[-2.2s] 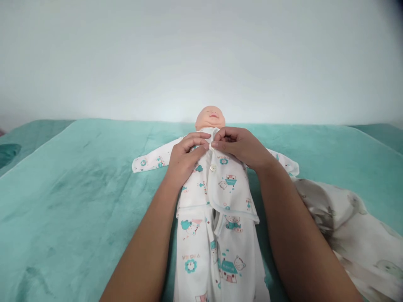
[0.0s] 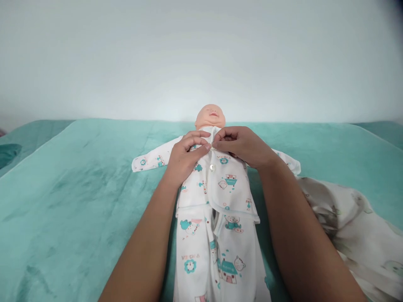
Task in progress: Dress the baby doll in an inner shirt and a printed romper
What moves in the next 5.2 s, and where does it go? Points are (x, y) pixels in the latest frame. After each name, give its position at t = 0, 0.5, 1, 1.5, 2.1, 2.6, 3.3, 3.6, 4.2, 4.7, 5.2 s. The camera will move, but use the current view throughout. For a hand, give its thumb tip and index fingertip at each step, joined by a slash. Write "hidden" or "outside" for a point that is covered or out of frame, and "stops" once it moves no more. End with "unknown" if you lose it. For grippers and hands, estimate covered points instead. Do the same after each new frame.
right hand: (214, 146)/(216, 148) (215, 147)/(216, 147) (215, 147)/(216, 148) (215, 142)/(216, 149) (216, 140)/(216, 144) (215, 140)/(218, 146) (218, 139)/(220, 146) (216, 140)/(219, 148) (217, 149)/(211, 141) (217, 151)/(215, 148) (217, 148)/(210, 143)

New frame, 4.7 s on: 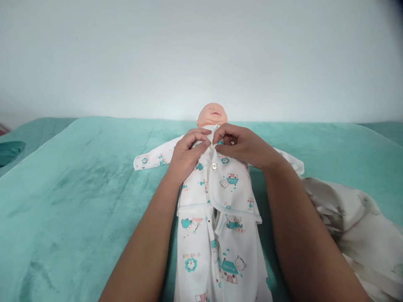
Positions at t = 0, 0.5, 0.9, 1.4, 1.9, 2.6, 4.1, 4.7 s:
left hand: (208, 143)/(209, 148) (208, 143)/(208, 147) (211, 143)/(211, 143) (209, 142)/(207, 145) (214, 165)/(216, 165) (211, 168)/(213, 166) (209, 161)/(209, 164) (208, 161)/(208, 164)
right hand: (218, 150)/(216, 146) (219, 147)/(212, 142) (217, 141)/(219, 142) (214, 147)/(218, 151) (221, 166)/(222, 166) (214, 160)/(217, 165) (212, 163)/(228, 173) (214, 165)/(230, 173)

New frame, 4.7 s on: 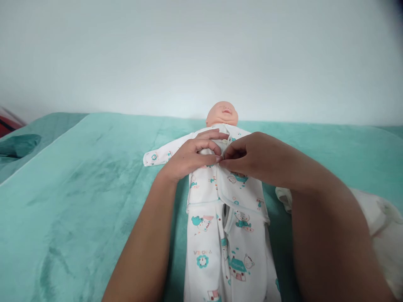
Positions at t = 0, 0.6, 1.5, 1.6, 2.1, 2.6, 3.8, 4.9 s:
white printed baby shirt: (227, 180) (227, 181) (228, 181) (228, 181) (229, 182) (241, 177) (247, 172) (272, 169)
left hand: (220, 160)/(220, 162) (219, 161)/(219, 165) (222, 168)/(218, 167) (222, 168)/(217, 167) (222, 166)/(217, 168) (212, 146)/(208, 151) (163, 158)/(170, 153) (183, 140)/(187, 142)
right hand: (226, 163)/(243, 172) (228, 165)/(244, 170) (232, 165)/(242, 174) (232, 165)/(242, 175) (218, 166)/(241, 175) (223, 155)/(232, 161) (241, 133)/(241, 127) (302, 157)/(304, 153)

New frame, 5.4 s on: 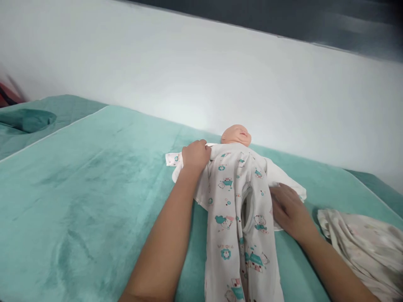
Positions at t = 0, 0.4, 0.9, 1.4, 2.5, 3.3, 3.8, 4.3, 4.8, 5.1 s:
white printed baby shirt: (276, 178) (280, 185) (280, 182) (281, 192) (199, 184) (204, 180) (200, 182) (203, 182) (199, 181) (194, 178)
baby doll: (236, 137) (236, 137) (236, 137) (236, 137) (237, 134) (267, 133) (265, 133) (269, 136) (254, 137) (241, 140)
left hand: (206, 147)/(206, 150) (209, 146)/(206, 152) (209, 146)/(207, 151) (210, 145)/(207, 150) (209, 144)/(205, 150) (199, 144)/(197, 151) (195, 155)/(198, 152) (198, 158)/(199, 158) (203, 154)/(202, 152) (195, 152)/(194, 152)
right hand: (271, 198)/(266, 192) (276, 212)/(272, 207) (279, 206)/(280, 196) (299, 203)/(297, 213) (216, 151)/(216, 152) (238, 148)/(229, 144) (238, 147)/(228, 141) (240, 147)/(231, 141) (232, 148)/(226, 146) (256, 151)/(249, 147)

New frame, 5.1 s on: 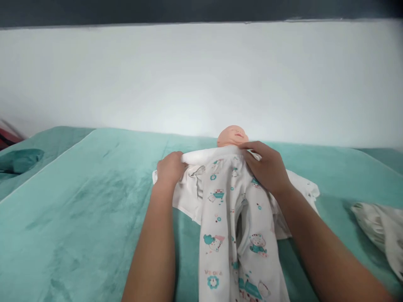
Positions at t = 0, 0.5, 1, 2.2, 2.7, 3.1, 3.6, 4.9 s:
white printed baby shirt: (189, 191) (279, 213) (276, 210) (275, 199) (294, 214) stops
white printed baby pants: (233, 243) (233, 243) (233, 243) (233, 243) (235, 261) (241, 290) (241, 298) outside
baby doll: (232, 143) (229, 140) (226, 140) (211, 137) (219, 157) stops
left hand: (184, 164)/(184, 164) (182, 166)/(184, 161) (264, 171)/(261, 166) (252, 159)/(247, 156) (215, 171)/(207, 164) (217, 176)/(206, 189) (221, 229)/(207, 206) (206, 265)/(204, 262)
right hand: (247, 155)/(239, 150) (269, 165)/(264, 156) (271, 162)/(265, 154) (291, 157)/(293, 153) (236, 170)/(239, 166) (242, 179)/(255, 187) (253, 226)/(255, 206) (259, 266)/(269, 272)

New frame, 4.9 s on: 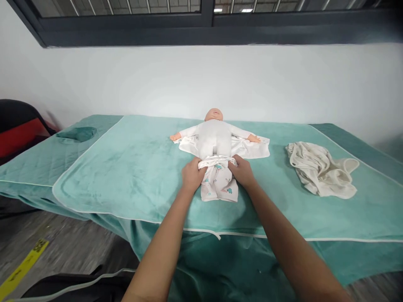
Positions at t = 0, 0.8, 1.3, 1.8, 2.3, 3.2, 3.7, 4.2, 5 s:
white printed baby pants: (219, 180) (218, 181) (217, 181) (218, 182) (219, 183) (229, 194) (229, 203) (238, 226) hidden
left hand: (203, 166)/(202, 166) (203, 171)/(201, 173) (199, 175)/(203, 164) (200, 184)/(204, 176) (205, 195)/(205, 180) (215, 194)/(212, 179) (214, 195)/(212, 180) (212, 217)/(221, 206) (255, 183)/(237, 167)
right hand: (228, 162)/(233, 166) (228, 174)/(231, 173) (224, 202)/(235, 166) (224, 197)/(234, 168) (226, 197)/(234, 170) (231, 194)/(234, 191) (235, 195)/(234, 190) (259, 210)/(252, 201) (316, 183)/(299, 163)

